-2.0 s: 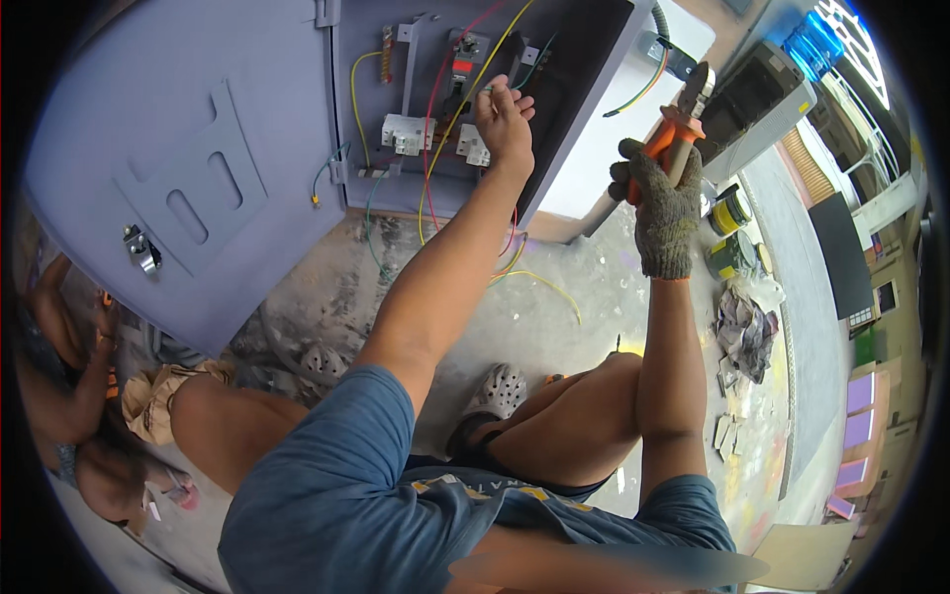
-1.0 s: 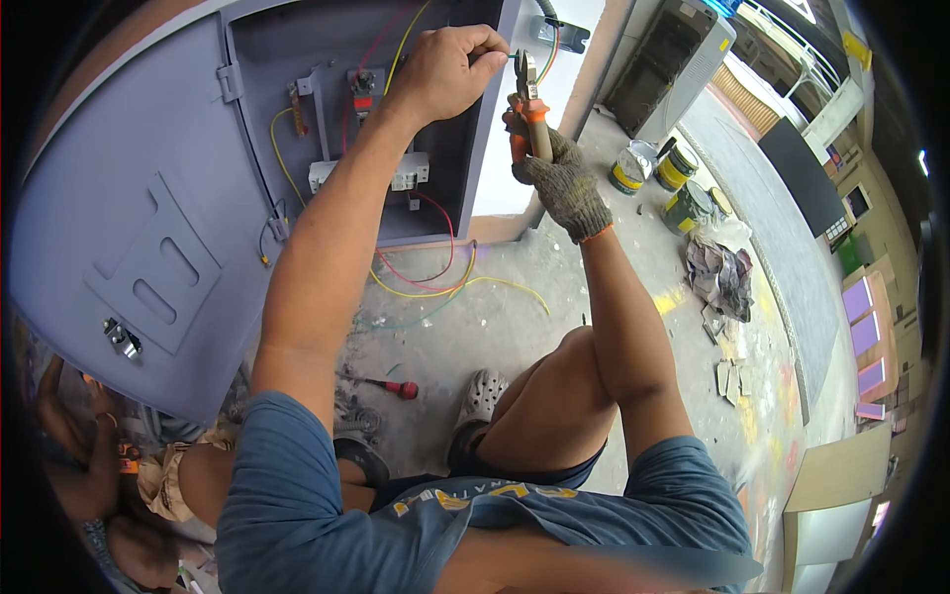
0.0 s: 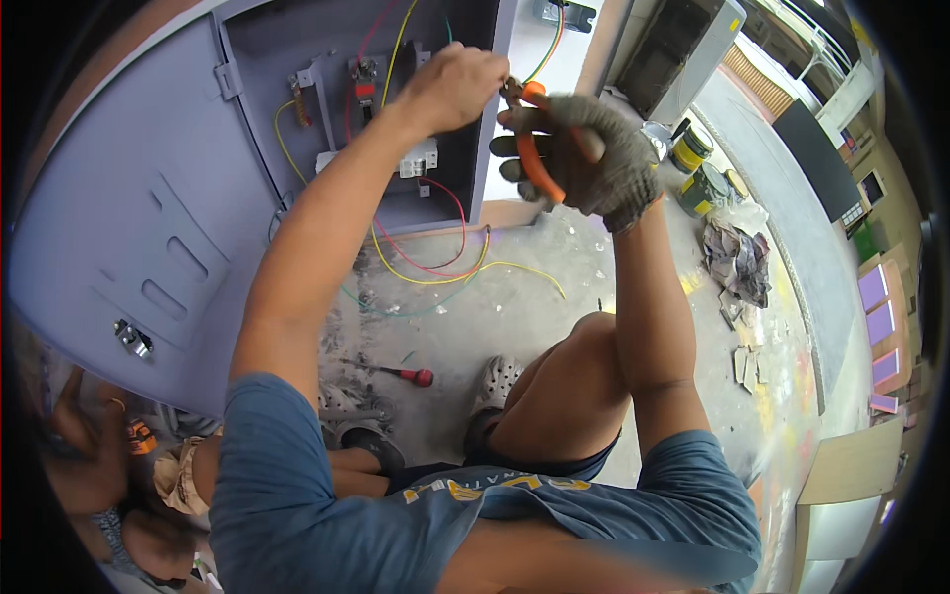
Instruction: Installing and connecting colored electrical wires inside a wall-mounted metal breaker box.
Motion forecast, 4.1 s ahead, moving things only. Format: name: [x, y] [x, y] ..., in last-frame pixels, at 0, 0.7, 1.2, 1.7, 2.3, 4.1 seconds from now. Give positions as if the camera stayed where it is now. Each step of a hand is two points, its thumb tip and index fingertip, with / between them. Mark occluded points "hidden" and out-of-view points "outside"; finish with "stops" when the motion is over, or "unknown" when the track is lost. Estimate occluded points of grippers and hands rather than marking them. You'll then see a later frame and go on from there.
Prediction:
orange-handled cutting pliers: [534, 125] [515, 69] [540, 88] [524, 90] [457, 196] [538, 99]
green electrical wire: [451, 36] [502, 18] [516, 37] [502, 48] hidden [512, 51]
left hand: [493, 74]/[494, 72] [495, 22]/[490, 20] [534, 85]/[495, 48] [512, 106]/[467, 62] [472, 38]/[473, 49] [535, 108]/[487, 66]
right hand: [558, 102]/[518, 117] [483, 117]/[482, 91] [513, 118]/[505, 115] [490, 135]/[501, 128] [468, 220]/[475, 208] [535, 146]/[525, 141]

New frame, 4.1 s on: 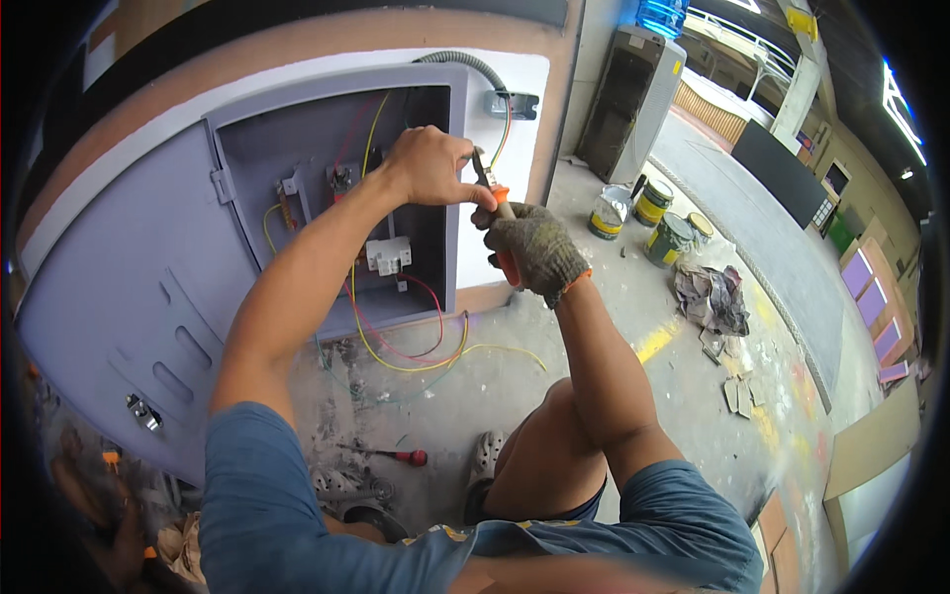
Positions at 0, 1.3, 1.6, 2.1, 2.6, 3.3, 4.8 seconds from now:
orange-handled cutting pliers: [497, 198] hidden [419, 426] [425, 450] stops
red-handled screwdriver: [392, 454] [378, 449] [379, 417] [390, 295] [424, 202] [417, 223] [420, 220]
green electrical wire: [472, 154] hidden hidden hidden [384, 182] stops
right hand: [499, 239]/[491, 234] [409, 451]/[405, 440] [404, 454]/[402, 448] [442, 283]/[440, 273] [457, 199]/[459, 186] [442, 226]/[448, 212] [445, 235]/[452, 226]

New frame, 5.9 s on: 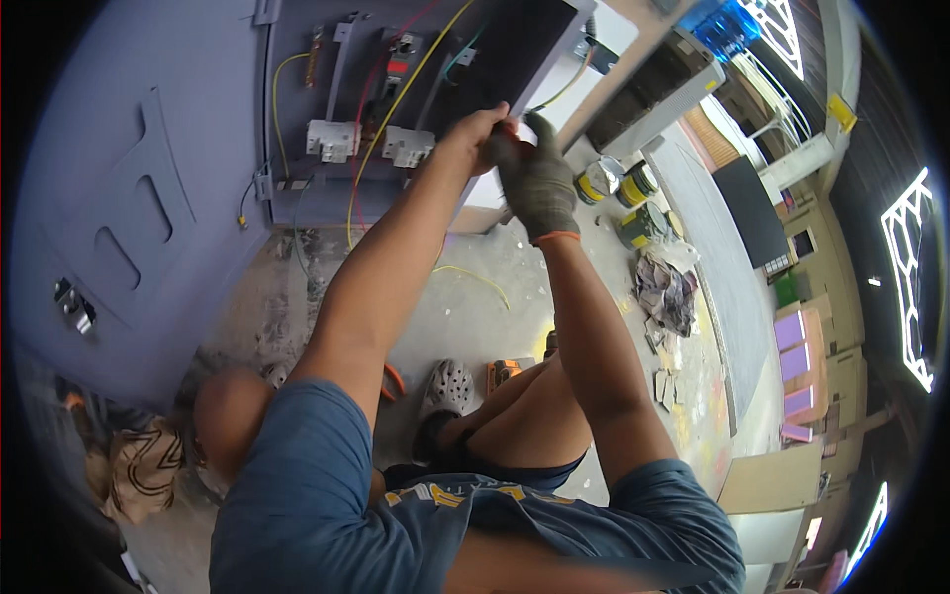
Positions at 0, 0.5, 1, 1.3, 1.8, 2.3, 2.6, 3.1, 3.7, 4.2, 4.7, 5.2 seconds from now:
red-handled screwdriver: [505, 128] [490, 141] [500, 125] [502, 126] [528, 132] [523, 133] [520, 133] [515, 134] [475, 132] [436, 171] [386, 204] [371, 207]
green electrical wire: [451, 65] [451, 65] [451, 65] [451, 65] [451, 65] [451, 65] [451, 65] [451, 65] [451, 65] [483, 58] hidden hidden
left hand: [501, 102]/[511, 120] [505, 106]/[513, 122] [499, 99]/[508, 116] [508, 105]/[515, 119] [518, 107]/[527, 121] [501, 100]/[516, 130] [691, 259]/[694, 293] [508, 113]/[523, 130] [475, 116]/[487, 129] [451, 128]/[464, 140] [408, 182]/[411, 200] [377, 189]/[393, 208]
right hand: [495, 139]/[511, 126] [507, 140]/[525, 132] [496, 149]/[511, 122] [510, 165]/[505, 138] [521, 158]/[507, 137] [491, 119]/[515, 122] [519, 139]/[547, 148] [514, 158]/[530, 145] [478, 139]/[500, 118] [468, 79]/[454, 84] [451, 100]/[454, 100] [431, 108]/[439, 104]

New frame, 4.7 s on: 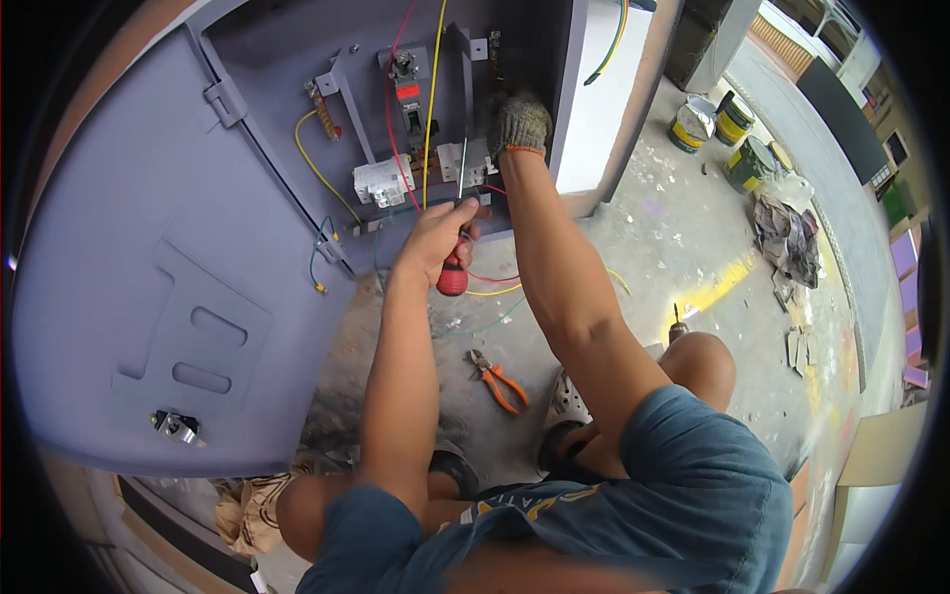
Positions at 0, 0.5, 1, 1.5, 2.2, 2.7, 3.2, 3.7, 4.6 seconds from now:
red-handled screwdriver: [457, 230] [440, 240] [462, 232] [465, 227] [460, 222] [510, 141] [542, 127] stops
left hand: [474, 200]/[484, 217] [441, 219]/[466, 232] [459, 220]/[485, 234] [458, 215]/[484, 229] [455, 196]/[482, 207] [514, 115]/[535, 119] [547, 106]/[571, 114] [541, 106]/[565, 114] [543, 99]/[569, 106]
right hand: [492, 91]/[496, 89] [477, 104]/[486, 95] [477, 95]/[487, 78] [479, 85]/[491, 71] [483, 88]/[491, 74] [522, 176]/[539, 146] [535, 172]/[549, 143] [529, 167]/[542, 140] [533, 162]/[549, 133]

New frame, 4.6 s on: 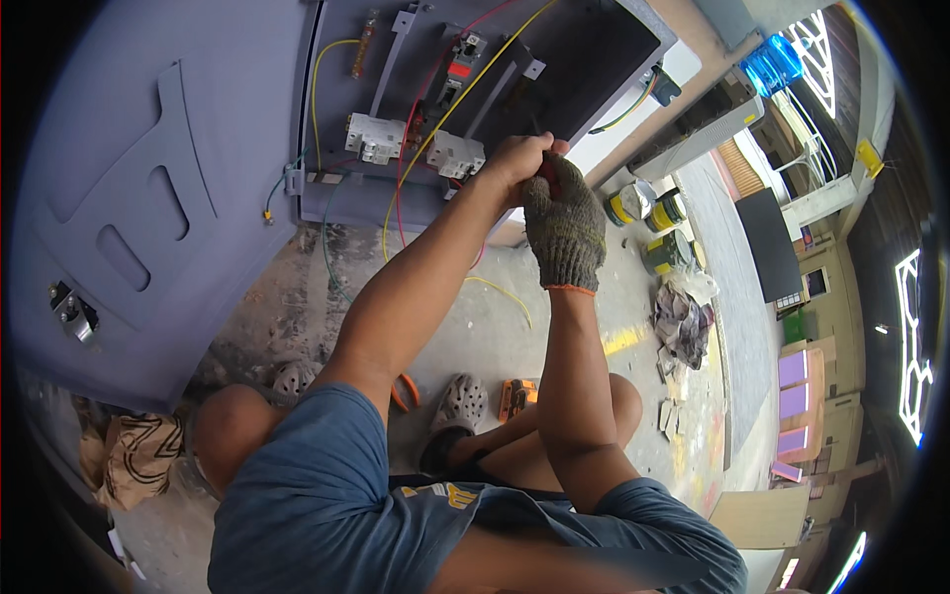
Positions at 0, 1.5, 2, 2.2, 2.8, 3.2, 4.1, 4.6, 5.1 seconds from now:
red-handled screwdriver: [545, 159] [547, 148] [557, 142] [559, 143] [541, 142] [542, 146] [544, 149] [531, 133] [430, 374]
left hand: [549, 133]/[566, 148] [545, 131]/[559, 149] [559, 119]/[567, 138] [550, 118]/[561, 136] [547, 116]/[562, 127] [550, 120]/[557, 132] [553, 121]/[559, 131] [550, 112]/[552, 129] [526, 119]/[534, 102]
right hand: [534, 178]/[550, 162] [530, 179]/[548, 158] [565, 169]/[571, 149] [557, 172]/[565, 146] [547, 169]/[559, 152] [545, 172]/[568, 147] [556, 175]/[554, 150] [546, 153]/[547, 140] [426, 401]/[431, 375]

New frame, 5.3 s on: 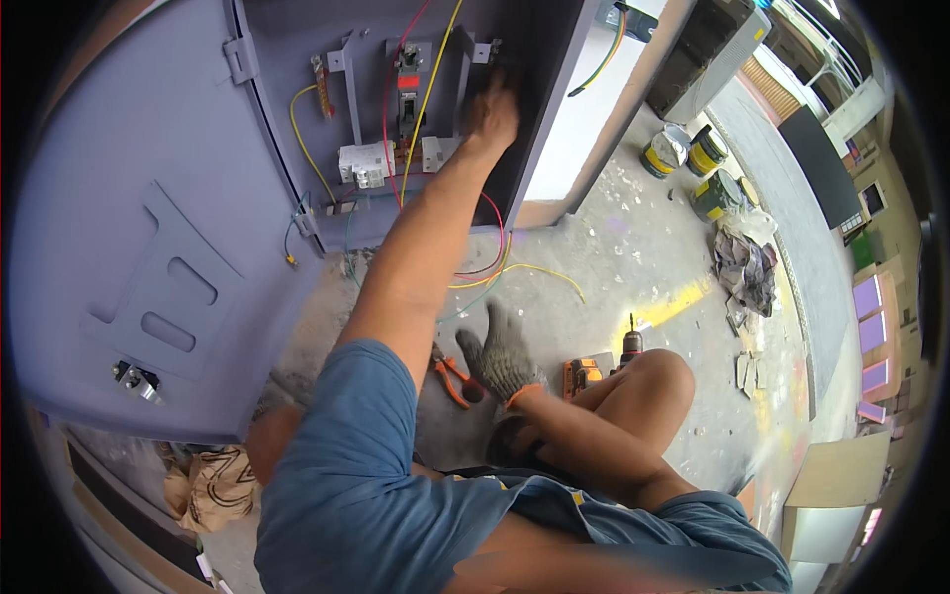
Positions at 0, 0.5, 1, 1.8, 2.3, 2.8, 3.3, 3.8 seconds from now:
left hand: [511, 100]/[518, 73] [518, 104]/[518, 82] [526, 106]/[526, 77] [538, 96]/[539, 70] [538, 91]/[543, 64] [524, 89]/[532, 63] [536, 100]/[542, 75] [521, 121]/[518, 112]
right hand: [472, 351]/[484, 318] [536, 48]/[533, 38] [516, 26]/[516, 13] [503, 10]/outside [536, 11]/outside [540, 28]/[534, 12] [530, 109]/[528, 76] [612, 58]/[627, 42]

